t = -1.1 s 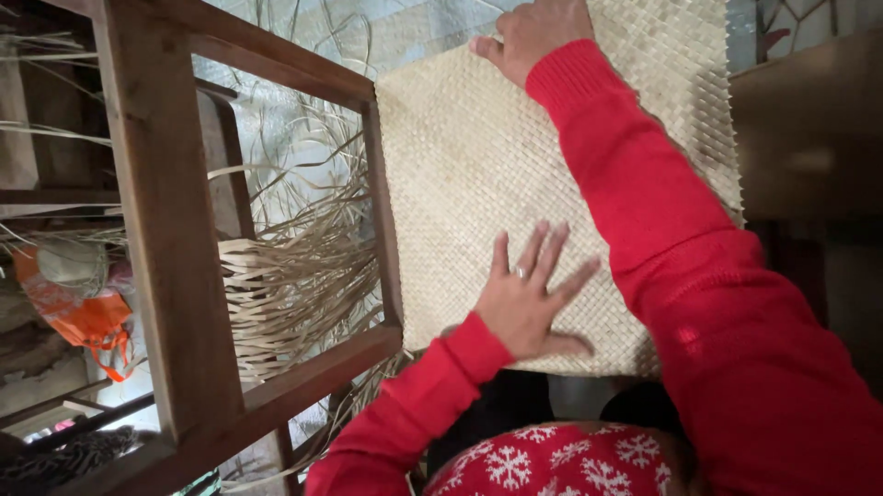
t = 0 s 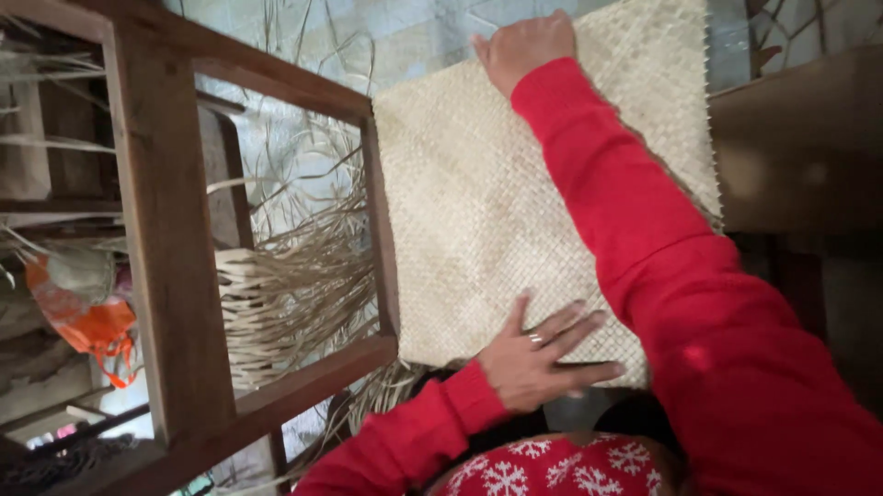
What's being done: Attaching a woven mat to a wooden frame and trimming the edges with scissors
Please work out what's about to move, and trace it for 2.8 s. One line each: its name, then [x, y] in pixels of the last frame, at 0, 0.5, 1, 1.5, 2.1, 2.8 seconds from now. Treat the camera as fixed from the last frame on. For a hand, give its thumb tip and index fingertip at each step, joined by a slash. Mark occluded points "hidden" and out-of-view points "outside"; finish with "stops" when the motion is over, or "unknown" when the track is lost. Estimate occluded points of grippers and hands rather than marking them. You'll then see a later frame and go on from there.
woven straw mat: [544, 204] [540, 208] [538, 225] [532, 226] [536, 227] [541, 232]
left hand: [578, 388]/[618, 366] [606, 403]/[639, 372] [454, 285]/[436, 243] [401, 262]/[385, 229] [423, 263]/[404, 228] [427, 265]/[405, 232]
right hand: [472, 40]/[507, 57] [486, 73]/[477, 39] [602, 162]/[612, 121] [621, 219]/[638, 173] [654, 236]/[684, 191] [570, 262]/[579, 285]

